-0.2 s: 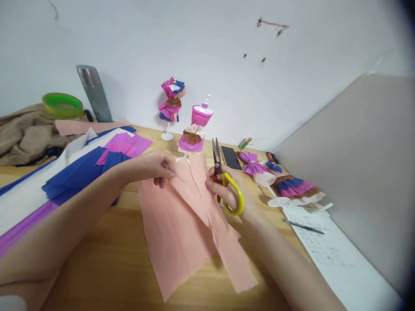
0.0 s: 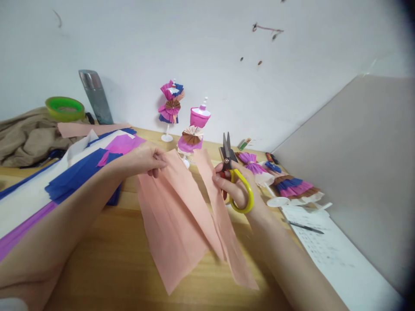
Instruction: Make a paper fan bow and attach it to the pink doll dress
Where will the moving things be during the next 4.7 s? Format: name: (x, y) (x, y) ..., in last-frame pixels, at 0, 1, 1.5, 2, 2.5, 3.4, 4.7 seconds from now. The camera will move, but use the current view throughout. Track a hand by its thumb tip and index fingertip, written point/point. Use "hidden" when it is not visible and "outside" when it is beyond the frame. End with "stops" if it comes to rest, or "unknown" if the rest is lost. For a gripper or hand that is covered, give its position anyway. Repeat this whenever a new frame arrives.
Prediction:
scissors with red and yellow handles: (231, 171) (209, 178) (231, 178) (237, 168) (231, 169) (192, 221) (189, 220)
large peach crepe paper sheet: (178, 216) (132, 128) (155, 139) (162, 152) (160, 157) (149, 159) (168, 158)
narrow peach crepe paper strip: (222, 220) (201, 216) stops
left hand: (165, 168)/(161, 170) (94, 102)/(98, 96) (103, 106)/(96, 101) (135, 128)/(128, 132) (139, 129)/(131, 134) (132, 130)/(133, 129) (139, 135)/(142, 130)
right hand: (213, 178)/(218, 174) (199, 183)/(203, 182) (207, 182)/(221, 171) (215, 168)/(228, 164) (214, 169)/(222, 166) (203, 231)/(190, 218) (223, 164)/(227, 165)

